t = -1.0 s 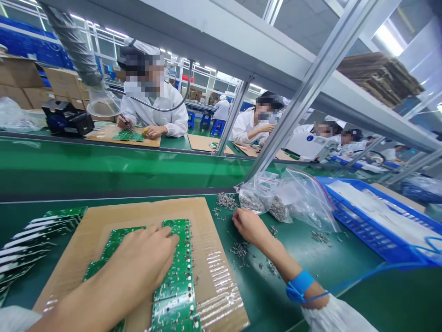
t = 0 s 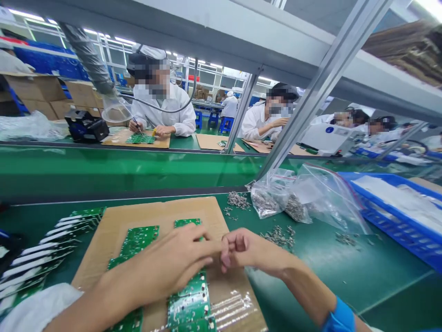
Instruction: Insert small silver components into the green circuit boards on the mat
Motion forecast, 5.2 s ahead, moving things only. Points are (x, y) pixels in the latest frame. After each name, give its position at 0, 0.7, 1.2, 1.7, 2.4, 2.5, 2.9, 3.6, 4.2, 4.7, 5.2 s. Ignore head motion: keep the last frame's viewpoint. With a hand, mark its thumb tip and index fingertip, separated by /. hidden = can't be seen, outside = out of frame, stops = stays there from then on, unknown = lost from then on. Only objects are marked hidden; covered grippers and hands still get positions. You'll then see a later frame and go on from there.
small silver component: (223, 246) (207, 250) (207, 254) (206, 276) (205, 274) (206, 274) hidden hidden hidden hidden hidden
small silver component: hidden hidden hidden hidden hidden hidden hidden hidden (233, 224) (214, 268) (211, 301)
left hand: (207, 253)/(222, 253) (203, 249)/(204, 256) (157, 286)/(183, 270) (150, 318)/(168, 310) outside/(170, 328) outside/(170, 328) outside/(170, 315) (152, 308)/(167, 286) (186, 266)/(188, 262) (207, 265)/(208, 287) (189, 320)/(195, 323)
right hand: (224, 260)/(225, 260) (208, 251)/(209, 256) (212, 266)/(213, 266) (214, 278)/(214, 282) (214, 278)/(216, 283) (214, 278)/(216, 283) (223, 281)/(215, 280) (231, 269)/(226, 270) (234, 223)/(232, 226) (216, 268)/(218, 273) (212, 308)/(215, 314)

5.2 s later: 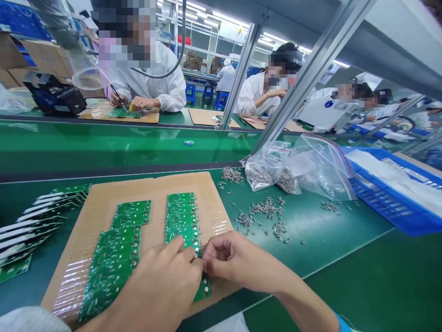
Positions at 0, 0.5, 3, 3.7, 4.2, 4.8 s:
small stack of green circuit boards: (202, 282) (202, 282) (202, 282) (202, 282) (202, 282) (183, 277)
small silver component: hidden hidden (219, 185) (214, 260) (207, 281) hidden
left hand: (182, 279)/(189, 281) (178, 274)/(189, 276) (165, 254)/(174, 257) (187, 267)/(196, 286) (166, 318)/(184, 294) (158, 269)/(174, 253)
right hand: (203, 268)/(206, 273) (207, 268)/(208, 268) (219, 187)/(217, 189) (208, 265)/(214, 270) (214, 280)/(214, 288) (201, 298)/(188, 293)

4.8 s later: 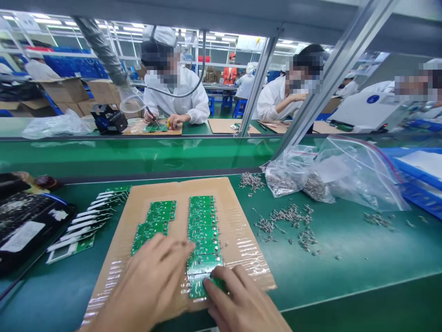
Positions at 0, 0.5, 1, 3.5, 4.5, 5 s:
batch of green circuit boards: (152, 232) (152, 232) (152, 232) (152, 232) (148, 249) (174, 246)
small stack of green circuit boards: (202, 213) (200, 202) (202, 205) (166, 163) (86, 161) (86, 161)
small stack of green circuit boards: (204, 266) (200, 262) (199, 269) (183, 161) (129, 162) (129, 162)
left hand: (184, 253)/(197, 244) (201, 200)/(201, 194) (203, 206)/(201, 201) (167, 171)/(166, 165) (154, 295)/(133, 235) (189, 285)/(160, 229)
right hand: (220, 290)/(208, 283) (205, 281)/(203, 273) (209, 281)/(203, 268) (189, 164)/(190, 161) (163, 211)/(160, 205) (186, 209)/(180, 199)

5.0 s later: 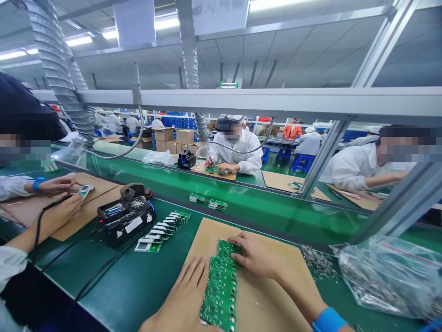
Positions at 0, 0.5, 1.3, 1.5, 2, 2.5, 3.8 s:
batch of green circuit boards: (221, 286) (199, 279) (227, 282) (229, 282) (237, 278) stops
small silver component: hidden hidden hidden (270, 308) (252, 256) (249, 243) (245, 248)
left hand: outside/(209, 261) (200, 324)/(188, 256) (227, 292)/(222, 249) (241, 295)/(237, 244) (253, 255)/(252, 262) (245, 247)/(244, 245) (216, 246)/(232, 248)
right hand: (234, 254)/(229, 241) (219, 248)/(216, 237) (274, 320)/(269, 321) (275, 308)/(273, 318) (253, 258)/(254, 243) (253, 242)/(249, 247) (248, 251)/(252, 255)

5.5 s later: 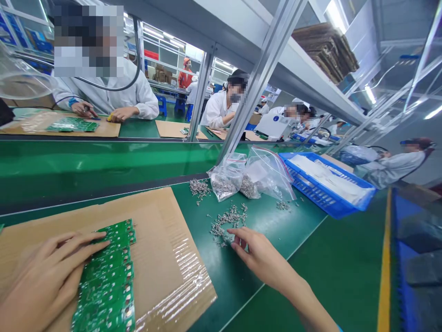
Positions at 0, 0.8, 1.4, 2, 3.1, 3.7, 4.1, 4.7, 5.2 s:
small silver component: (229, 237) (131, 241) (130, 239) (127, 239) (128, 239) (125, 227) (125, 231) (124, 241) (126, 238)
left hand: (87, 262)/(107, 245) (126, 248)/(135, 241) (121, 241)/(129, 233) (118, 245)/(125, 242) (115, 252)/(123, 242) (117, 233)/(114, 250) (110, 239)/(113, 229) (118, 244)/(123, 242) (110, 231)/(123, 243)
right hand: (234, 241)/(226, 236) (126, 242)/(129, 248) (128, 237)/(135, 245) (123, 237)/(134, 245) (123, 240)/(139, 246) (138, 229)/(123, 236) (126, 229)/(131, 237) (121, 240)/(130, 245) (132, 235)/(128, 242)

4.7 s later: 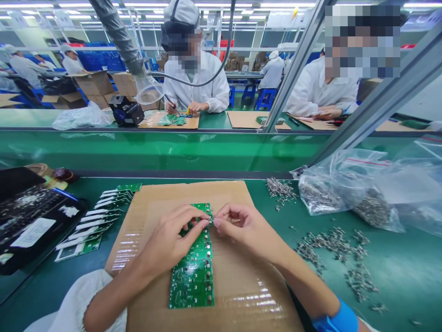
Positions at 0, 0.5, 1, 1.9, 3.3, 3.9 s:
left hand: (206, 221)/(209, 221) (202, 208)/(209, 222) (205, 223)/(206, 224) (206, 223)/(209, 220) (208, 218)/(213, 210) (205, 218)/(208, 222)

